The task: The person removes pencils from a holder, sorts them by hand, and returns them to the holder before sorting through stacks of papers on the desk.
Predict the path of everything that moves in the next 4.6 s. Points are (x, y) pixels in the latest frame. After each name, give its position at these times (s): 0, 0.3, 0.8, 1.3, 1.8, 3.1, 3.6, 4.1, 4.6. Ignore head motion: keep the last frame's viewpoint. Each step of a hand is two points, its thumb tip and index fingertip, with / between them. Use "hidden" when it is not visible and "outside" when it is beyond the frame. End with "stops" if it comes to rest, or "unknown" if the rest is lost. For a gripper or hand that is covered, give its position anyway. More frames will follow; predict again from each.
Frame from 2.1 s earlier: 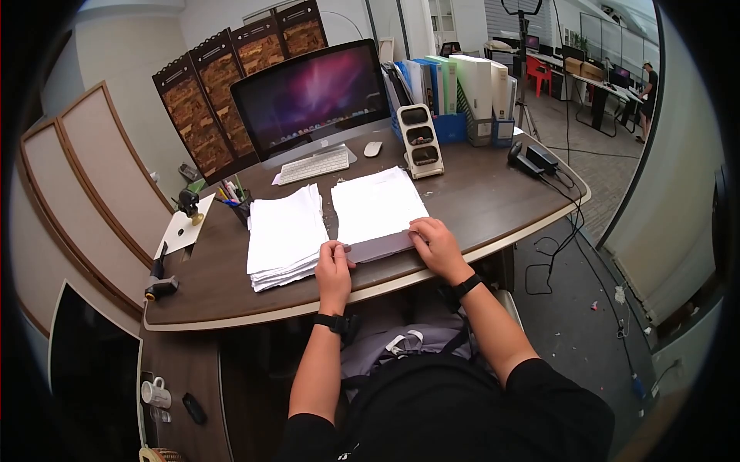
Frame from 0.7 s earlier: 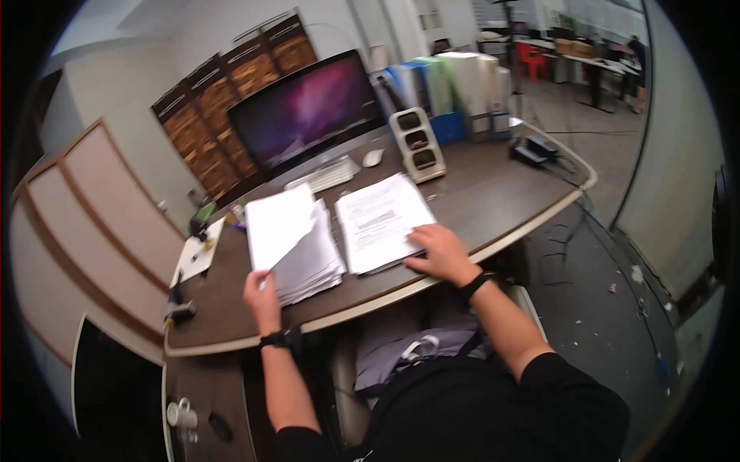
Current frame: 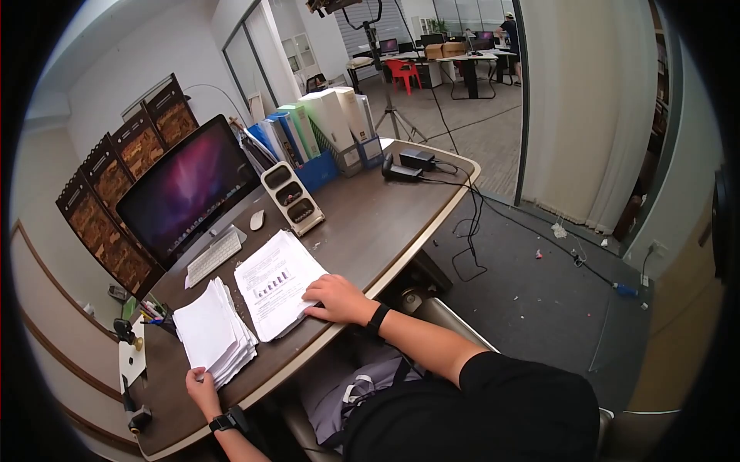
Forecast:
paper sheet with bar chart: (279, 283) (279, 283) (278, 279) (278, 281) (247, 290) (206, 327) stops
paper sheet with faint notes: hidden hidden hidden hidden (265, 286) (265, 286) (259, 285) (267, 291) (234, 300)
left hand: (204, 374)/(201, 371) (199, 377)/(189, 367) (270, 333)/(262, 322) (268, 334)/(268, 328) (241, 344)/(242, 341) (201, 367)/(202, 364) (229, 361)/(221, 350) (267, 336)/(267, 330) (251, 346)/(247, 344)

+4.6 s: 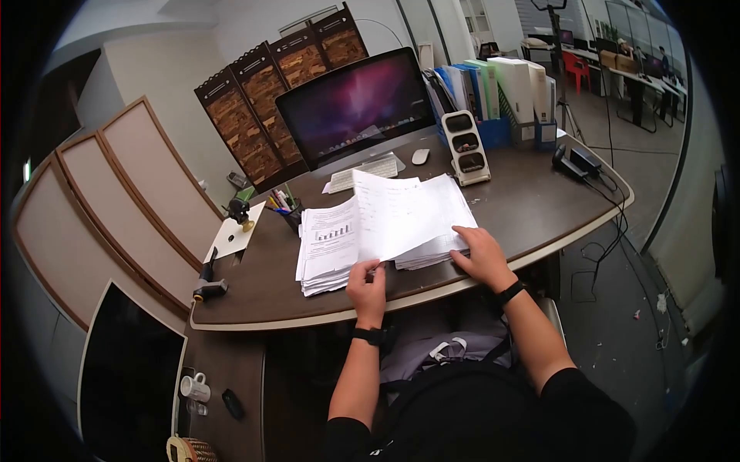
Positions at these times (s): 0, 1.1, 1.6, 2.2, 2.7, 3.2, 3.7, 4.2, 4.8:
paper sheet with faint notes: (395, 215) (329, 240) (346, 237) stops
paper sheet with faint table: (449, 214) (449, 214) (449, 214) (431, 216) (432, 214) (433, 215) (432, 217) (377, 219) (299, 213)
left hand: (379, 266)/(376, 263) (308, 276)/(302, 264) (394, 269)/(384, 252) (393, 268)/(388, 251) (392, 265)/(391, 247) (397, 263)/(390, 247) (418, 263)/(420, 254) (370, 260)/(372, 245) (299, 260)/(296, 247)

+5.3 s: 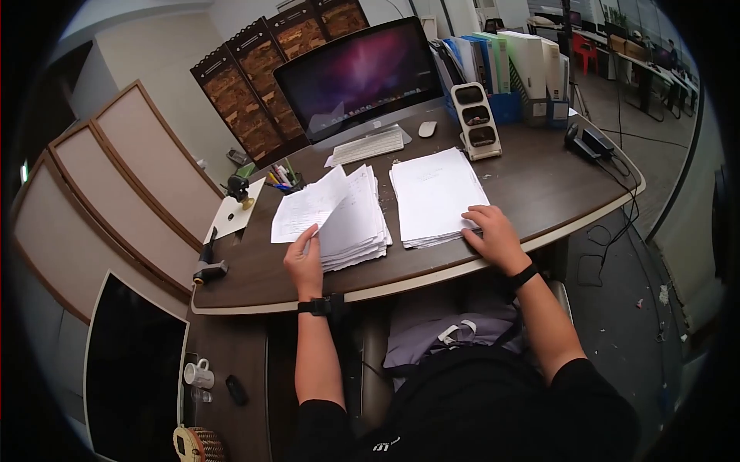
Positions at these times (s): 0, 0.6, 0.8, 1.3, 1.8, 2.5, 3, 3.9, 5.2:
paper sheet with faint table: (309, 208) (329, 202) (331, 203) (337, 208) (340, 212) (338, 216) (338, 216) (338, 216) hidden
paper sheet with short title: (438, 194) (438, 194) (438, 194) (438, 194) (438, 194) (438, 194) (436, 191) (425, 193) (337, 209)
left hand: (313, 236)/(310, 225) (328, 233)/(327, 224) (329, 233)/(328, 224) (335, 245)/(332, 234) (331, 255)/(309, 240) (404, 236)/(404, 234) (398, 236)/(398, 232) (414, 226)/(416, 218) (330, 243)/(331, 237)
right hand: (467, 230)/(467, 216) (467, 231)/(468, 219) (467, 231)/(468, 219) (466, 232)/(468, 221) (466, 233)/(468, 217) (466, 231)/(469, 216) (471, 224)/(471, 217) (470, 228)/(472, 202) (467, 230)/(469, 215)

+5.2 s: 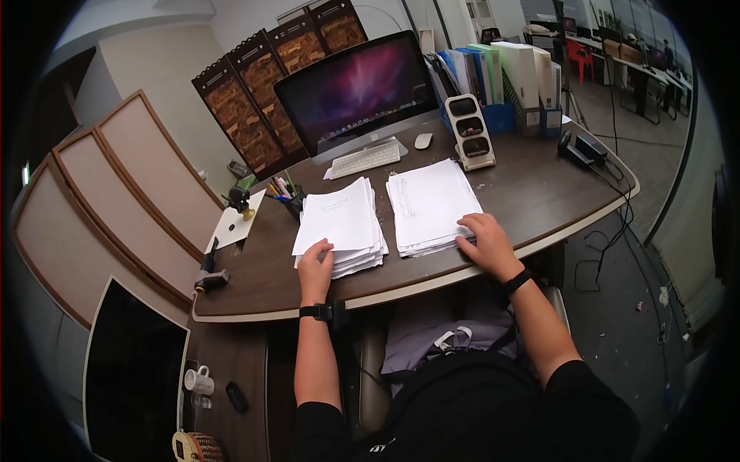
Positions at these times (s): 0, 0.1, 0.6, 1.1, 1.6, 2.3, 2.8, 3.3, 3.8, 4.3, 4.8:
paper sheet with column of writing: (434, 206) (434, 206) (434, 206) (434, 206) (433, 205) (436, 203) (439, 197) (388, 190) (334, 199) (341, 217) (340, 225)
left hand: (329, 253)/(329, 247) (331, 254)/(331, 248) (354, 257)/(353, 245) (414, 251)/(411, 239) (416, 251)/(413, 241) (415, 249)/(412, 238) (452, 236)/(450, 227) (385, 222)/(387, 210) (334, 239)/(335, 230) (340, 254)/(338, 247) (362, 264)/(353, 249)
right hand: (461, 238)/(463, 224) (462, 238)/(463, 224) (463, 233)/(463, 219) (463, 238)/(464, 219) (463, 239)/(463, 231) (465, 233)/(464, 231) (466, 230)/(467, 225) (466, 234)/(471, 206) (463, 237)/(466, 217) (461, 240)/(464, 222) (466, 229)/(466, 226)

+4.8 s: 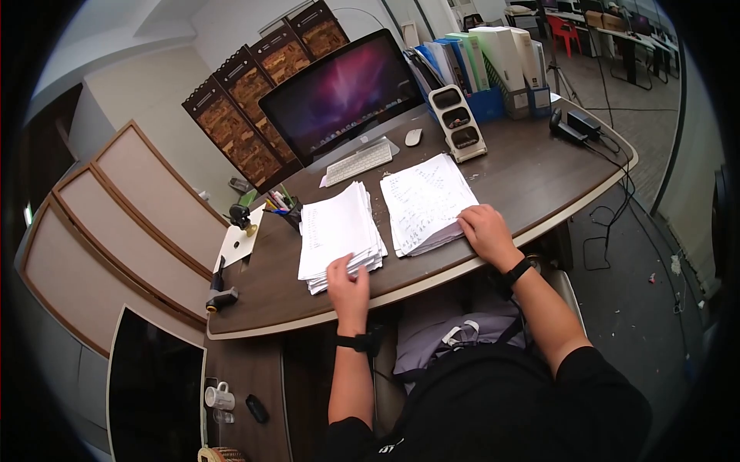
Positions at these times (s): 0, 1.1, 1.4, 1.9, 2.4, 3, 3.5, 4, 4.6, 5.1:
paper sheet with dense handwriting: (428, 202) (406, 197) (349, 196) (337, 223) (338, 225) (330, 243) stops
mostly blank paper sheet: hidden (430, 205) (430, 205) (430, 205) (430, 205) (428, 193) (423, 195) (388, 194) (309, 200) (323, 223)
left hand: (361, 269)/(351, 255) (399, 233)/(400, 220) (344, 245)/(344, 231) (337, 259)/(336, 250) (342, 264)/(337, 253) (428, 244)/(426, 225) (420, 236)/(423, 230) (380, 214)/(383, 203) (323, 242)/(325, 236) (323, 253)/(325, 248)
right hand: (461, 223)/(462, 219) (459, 228)/(462, 198) (460, 228)/(460, 210) (459, 231)/(460, 218) (463, 228)/(459, 211) (463, 220)/(461, 215) (460, 226)/(463, 196) (459, 241)/(455, 215) (461, 232)/(460, 222) (462, 232)/(462, 223)

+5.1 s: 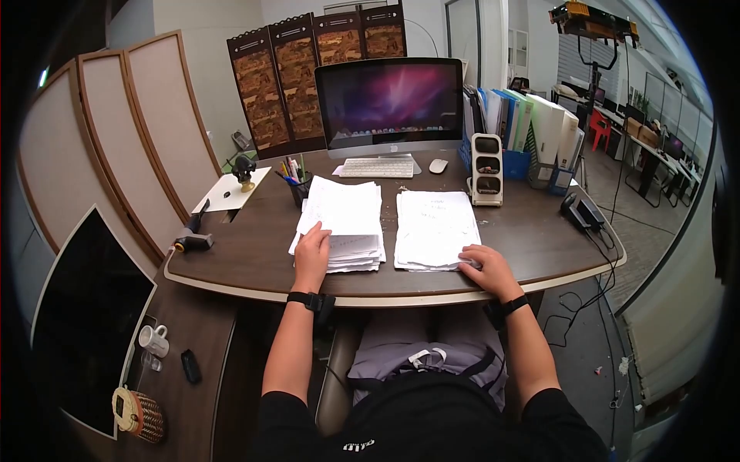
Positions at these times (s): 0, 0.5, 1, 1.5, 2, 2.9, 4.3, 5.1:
paper sheet with ragged edge: (436, 229) (436, 229) (435, 222) (435, 227) (441, 231) (346, 211) (340, 220) (340, 220)
left hand: (326, 236)/(329, 232) (322, 255)/(324, 247) (421, 262)/(424, 244) (417, 260)/(423, 254) (424, 272)/(430, 264) (323, 242)/(327, 236) (422, 266)/(425, 251) (425, 265)/(430, 253)
right hand: (463, 266)/(464, 258) (467, 261)/(466, 257) (474, 253)/(472, 248) (472, 241)/(467, 238) (476, 243)/(472, 235) (450, 267)/(454, 250) (459, 256)/(463, 252) (462, 261)/(455, 249)

